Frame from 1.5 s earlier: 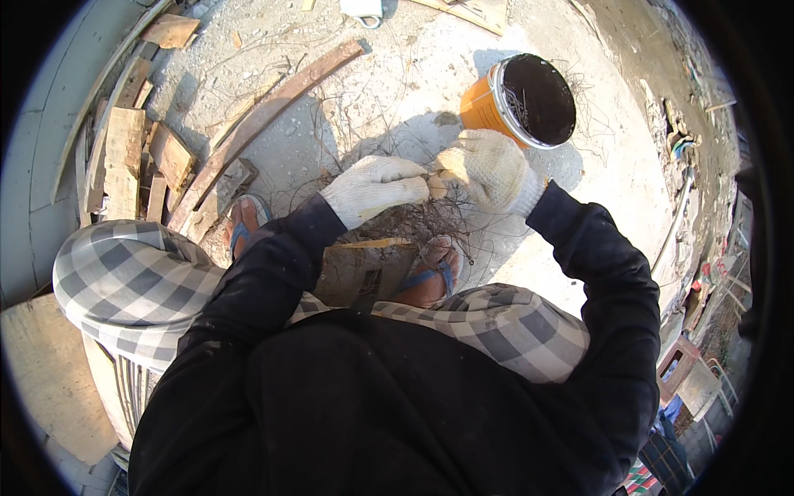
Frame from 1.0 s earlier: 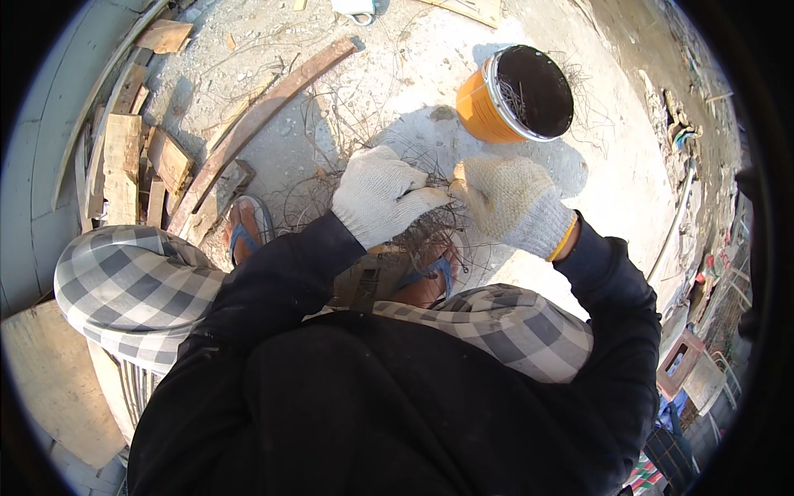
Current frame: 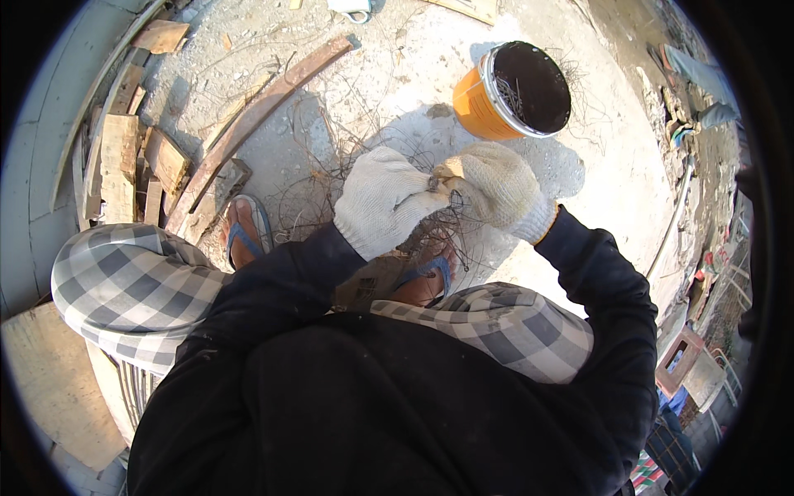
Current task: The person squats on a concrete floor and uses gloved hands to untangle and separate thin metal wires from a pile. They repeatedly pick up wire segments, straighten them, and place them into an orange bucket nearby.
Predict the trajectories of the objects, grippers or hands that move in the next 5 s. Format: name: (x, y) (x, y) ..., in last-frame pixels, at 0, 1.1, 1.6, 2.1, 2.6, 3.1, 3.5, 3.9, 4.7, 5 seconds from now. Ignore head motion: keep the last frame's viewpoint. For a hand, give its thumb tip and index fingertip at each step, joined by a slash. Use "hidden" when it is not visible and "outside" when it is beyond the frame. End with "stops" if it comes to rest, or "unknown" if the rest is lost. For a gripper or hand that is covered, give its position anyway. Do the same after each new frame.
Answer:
tangled bundle of thin rusty wires: (431, 223) (398, 220) (412, 247) (410, 238) (401, 233) (410, 237) (426, 234) (437, 207) (394, 174) (409, 166)
short folded wire piece: (439, 182) (412, 168) (427, 182) (437, 167) (436, 184) (434, 180) (427, 169) (550, 96) hidden hidden
thin yellowish wooden stick: (361, 260) (361, 260) (361, 260) (361, 260) (361, 260) (361, 260) hidden hidden hidden (348, 191)
left hand: (441, 206)/(436, 192) (407, 186)/(413, 185) (437, 231)/(434, 227) (436, 205)/(427, 211) (422, 197)/(420, 205) (430, 200)/(418, 210) (437, 176)/(422, 200) (463, 196)/(444, 187) (376, 146)/(378, 136) (381, 130)/(385, 129)
right hand: (463, 188)/(449, 170) (471, 186)/(448, 157) (427, 151)/(410, 139) (471, 169)/(462, 144) (471, 215)/(462, 196) (469, 197)/(451, 171) (447, 213)/(434, 168) (563, 96)/(563, 74) (445, 145)/(440, 105) (443, 156)/(432, 128)

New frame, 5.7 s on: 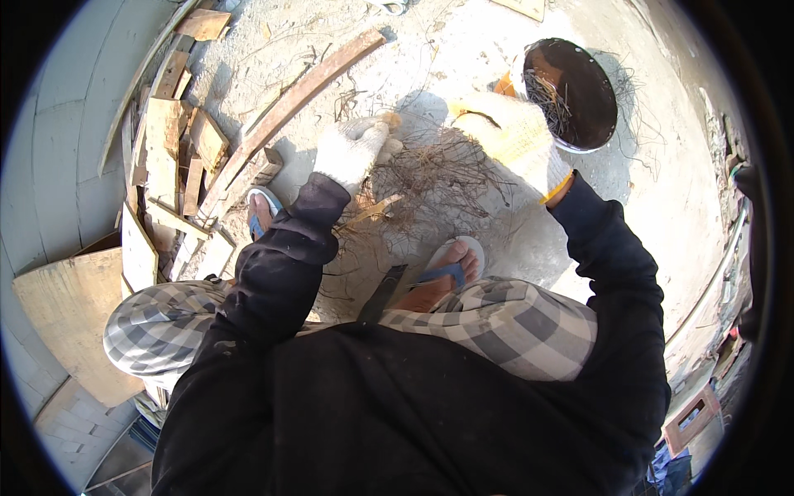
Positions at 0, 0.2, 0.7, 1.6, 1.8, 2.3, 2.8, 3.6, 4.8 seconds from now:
tangled bundle of thin rusty wires: (434, 171) (445, 195) (445, 195) (445, 195) (445, 195) (457, 179) (442, 149) (443, 147) (448, 157)
thin yellowish wooden stick: (376, 208) (364, 221) (364, 221) (364, 221) (367, 215) (375, 202) (383, 189) (391, 215) (370, 213)
left hand: (385, 125)/(393, 124) (258, 111)/(273, 94) (289, 210)/(296, 210) (330, 160)/(331, 133) (431, 195)/(441, 163) (450, 203)/(447, 159) (430, 152)/(430, 147) (428, 157)/(433, 139) (398, 152)/(422, 149)
right hand: (467, 133)/(457, 118) (489, 149)/(480, 126) (498, 172)/(486, 161) (511, 154)/(475, 126) (493, 182)/(460, 153) (485, 184)/(477, 174) (576, 101)/(562, 84) (477, 129)/(484, 127) (489, 130)/(493, 141)

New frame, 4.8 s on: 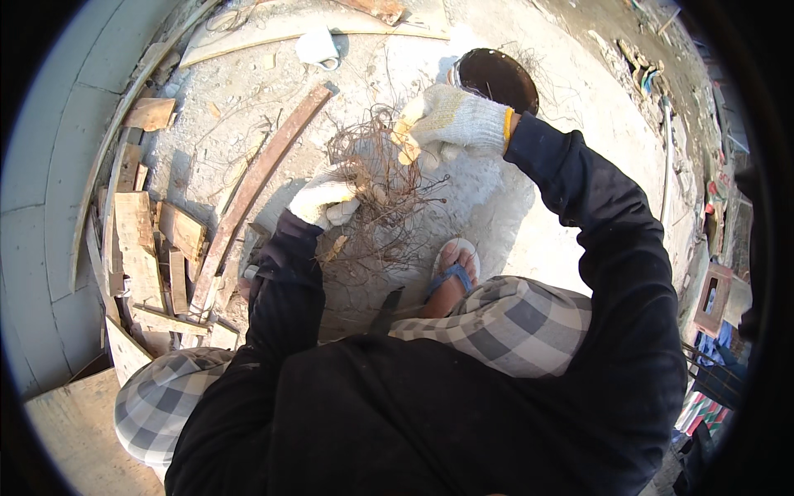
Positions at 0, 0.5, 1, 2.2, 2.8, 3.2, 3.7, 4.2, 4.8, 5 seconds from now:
tangled bundle of thin rusty wires: (385, 176) (381, 179) (374, 170) (398, 176) (375, 229) stops
long thin wire strand: hidden hidden (417, 107) (397, 150) (380, 155) (357, 148) (370, 147) (382, 181) (394, 181) (397, 181)
thin yellowish wooden stick: (335, 248) (340, 245) (335, 235) hidden hidden hidden (280, 219) stops
left hand: (342, 187)/(362, 178) (357, 182)/(370, 173) (318, 137)/(353, 142) (361, 196)/(371, 183) (352, 183)/(348, 167) (326, 173)/(323, 159) (341, 178)/(345, 171) (372, 197)/(371, 185) (376, 205)/(387, 162) (375, 205)/(388, 162)
right hand: (410, 140)/(418, 148) (415, 159)/(428, 152) (413, 136)/(420, 137) (405, 135)/(399, 147) (427, 139)/(392, 117) (402, 133)/(378, 112) (420, 134)/(409, 123) (400, 204)/(386, 173) (403, 200)/(390, 159) (408, 193)/(395, 154)

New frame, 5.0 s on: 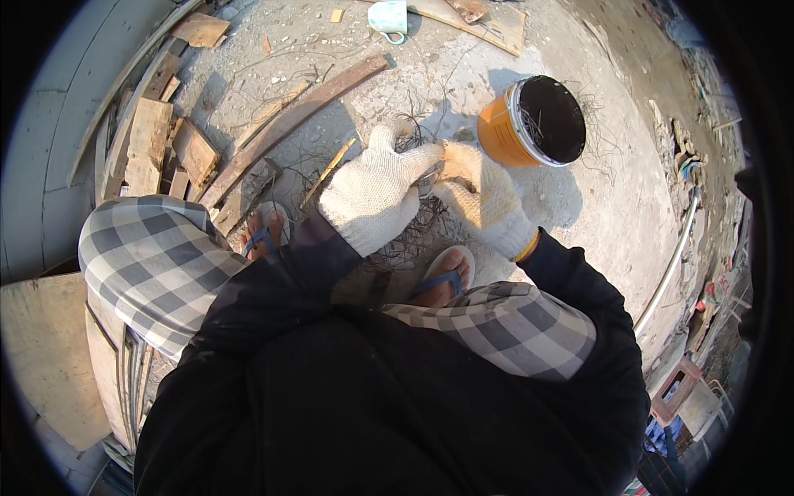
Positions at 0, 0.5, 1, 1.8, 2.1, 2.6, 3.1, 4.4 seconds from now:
long thin wire strand: (434, 174) (433, 177) (434, 166) (436, 160) (433, 156) (444, 175) (449, 170) (437, 124)
left hand: (406, 189)/(434, 153) (410, 193)/(420, 148) (417, 181)/(417, 171) (419, 152)/(412, 137) (415, 152)/(406, 135) (410, 158)/(417, 136) (389, 146)/(398, 98) (430, 175)/(425, 119)
right hand: (440, 189)/(441, 147) (439, 191)/(430, 156) (451, 175)/(447, 144) (445, 188)/(435, 170) (446, 187)/(436, 161) (465, 179)/(455, 160) (468, 182)/(460, 170) (449, 117)/(441, 105)

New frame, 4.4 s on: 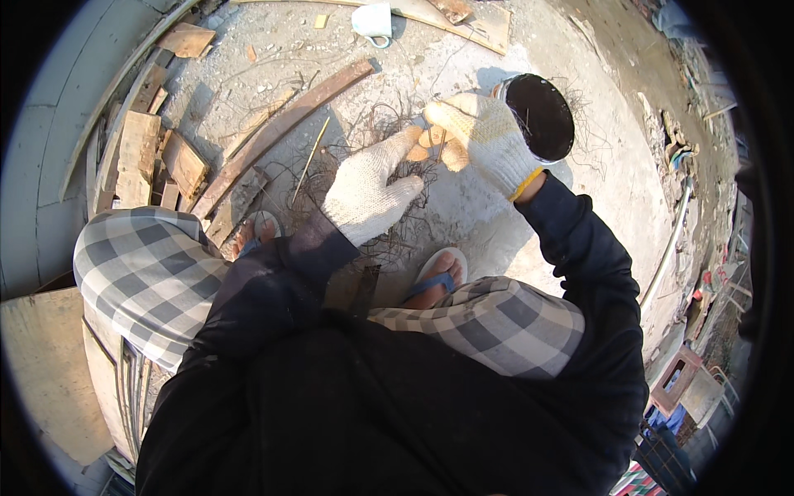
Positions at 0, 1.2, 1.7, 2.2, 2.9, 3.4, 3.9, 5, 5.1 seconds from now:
long thin wire strand: (424, 134) hidden (425, 140) (419, 156) (420, 166) (425, 164) (435, 168) (444, 192) (452, 180)
left hand: (419, 185)/(412, 129) (434, 198)/(428, 183) (396, 139)/(380, 95) (403, 161)/(399, 99) (404, 159)/(398, 131) (410, 159)/(405, 148) (420, 178)/(411, 177) (439, 206)/(436, 194) (436, 195)/(432, 182)
right hand: (436, 127)/(428, 115) (418, 154)/(418, 139) (451, 185)/(436, 170) (447, 169)/(429, 154) (434, 171)/(426, 165) (447, 159)/(439, 143) (470, 175)/(448, 142) (456, 198)/(451, 179) (485, 187)/(480, 172)

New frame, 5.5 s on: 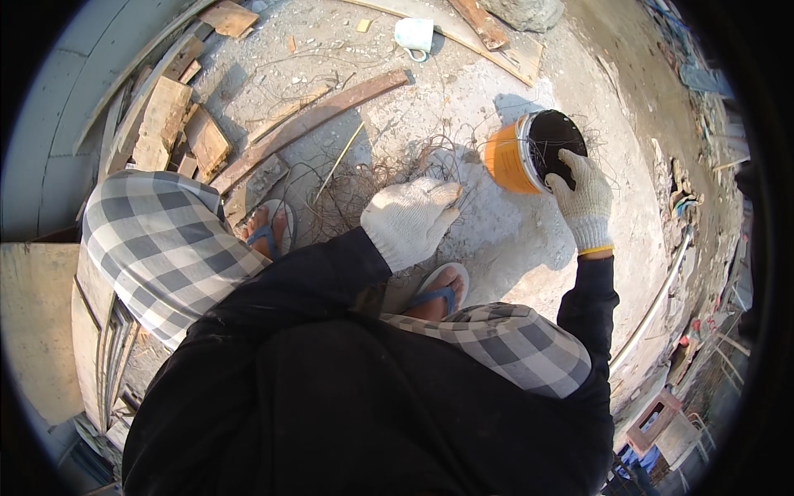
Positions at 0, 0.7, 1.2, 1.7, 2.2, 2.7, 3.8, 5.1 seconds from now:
thin bent wire piece: hidden hidden (327, 81) (350, 70) (326, 50) (318, 101) (331, 147) hidden
left hand: (454, 216)/(453, 196) (293, 17)/(297, 6) (301, 87)/(308, 75) (336, 76)/(337, 67) (331, 52)/(347, 47) (319, 106)/(326, 106) (316, 159)/(324, 148) (245, 89)/(229, 69)
right hand: (560, 171)/(564, 151) (474, 159)/(468, 141) (371, 76)/(370, 76) (381, 76)/(388, 72) (569, 165)/(583, 159) (359, 112)/(364, 115) (365, 169)/(363, 156) (267, 146)/(251, 124)

